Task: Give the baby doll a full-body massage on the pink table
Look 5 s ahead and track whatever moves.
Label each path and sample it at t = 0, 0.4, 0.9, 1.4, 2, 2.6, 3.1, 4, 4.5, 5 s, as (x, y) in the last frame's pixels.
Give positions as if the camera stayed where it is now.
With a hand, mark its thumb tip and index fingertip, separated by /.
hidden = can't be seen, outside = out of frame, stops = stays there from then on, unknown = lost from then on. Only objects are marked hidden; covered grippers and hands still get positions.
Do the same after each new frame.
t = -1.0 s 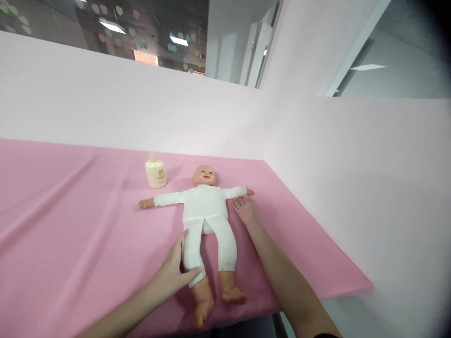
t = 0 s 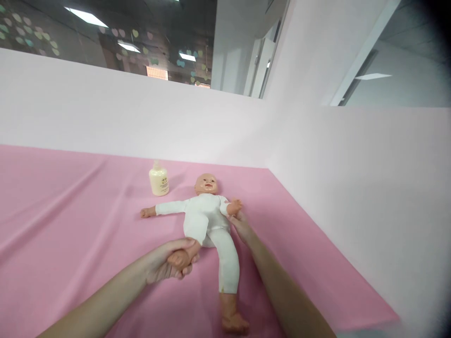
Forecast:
left hand: (194, 240)/(194, 253) (196, 279)/(203, 280) (174, 321)/(190, 307) (188, 235)/(190, 255) (177, 319)/(194, 315) (183, 230)/(193, 243) (181, 299)/(198, 301) (195, 237)/(207, 252) (190, 299)/(210, 298) (188, 240)/(198, 264)
right hand: (227, 215)/(228, 204) (223, 219)/(224, 205) (249, 207)/(248, 206) (225, 218)/(227, 207) (252, 205)/(252, 203) (226, 218)/(227, 206) (243, 206)/(246, 200) (219, 224)/(218, 212) (245, 207)/(252, 202) (225, 217)/(226, 204)

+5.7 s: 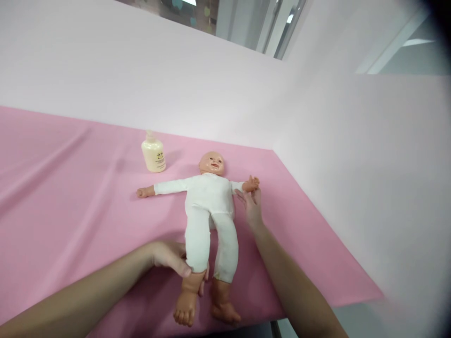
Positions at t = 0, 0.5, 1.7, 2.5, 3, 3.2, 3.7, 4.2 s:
left hand: (191, 278)/(212, 283) (180, 220)/(190, 243) (174, 231)/(190, 246) (168, 304)/(197, 285) (185, 225)/(190, 242) (188, 221)/(195, 238) (187, 284)/(202, 281) (185, 220)/(196, 244)
right hand: (245, 191)/(251, 180) (236, 201)/(237, 188) (243, 195)/(242, 183) (252, 189)/(256, 177) (232, 210)/(231, 189) (222, 222)/(216, 203) (250, 192)/(252, 178) (238, 202)/(239, 184)

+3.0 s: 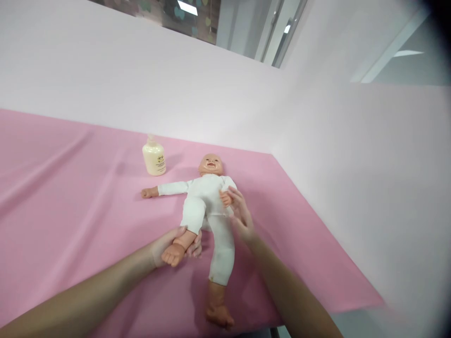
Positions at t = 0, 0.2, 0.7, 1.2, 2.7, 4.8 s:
left hand: (184, 228)/(189, 246) (187, 224)/(193, 241) (184, 287)/(200, 285) (184, 223)/(194, 247) (198, 243)/(208, 238) (262, 194)/(257, 193)
right hand: (230, 214)/(229, 193) (220, 225)/(215, 206) (248, 196)/(251, 182) (236, 205)/(238, 188) (265, 189)/(260, 190) (254, 189)/(253, 185)

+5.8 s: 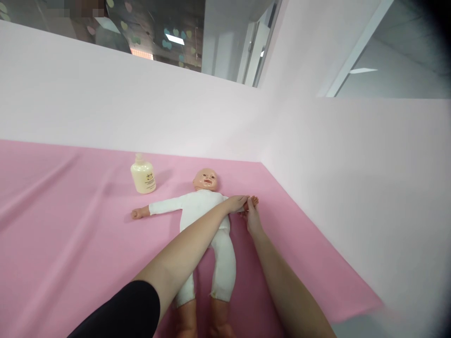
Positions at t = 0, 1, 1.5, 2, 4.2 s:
left hand: (249, 196)/(250, 205) (249, 212)/(249, 206) stops

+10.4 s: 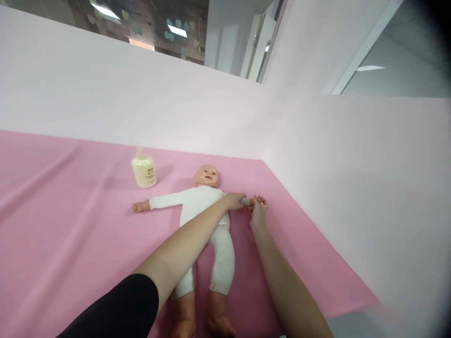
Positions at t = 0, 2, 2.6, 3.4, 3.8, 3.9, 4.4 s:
left hand: (245, 207)/(247, 202) (165, 196)/(154, 186) (197, 209)/(196, 209) (201, 211)/(198, 211) stops
right hand: (255, 198)/(262, 197) (252, 199)/(266, 196) (182, 213)/(177, 199) (192, 205)/(187, 197) (190, 209)/(185, 197) (192, 206)/(185, 197) (189, 212)/(185, 197)

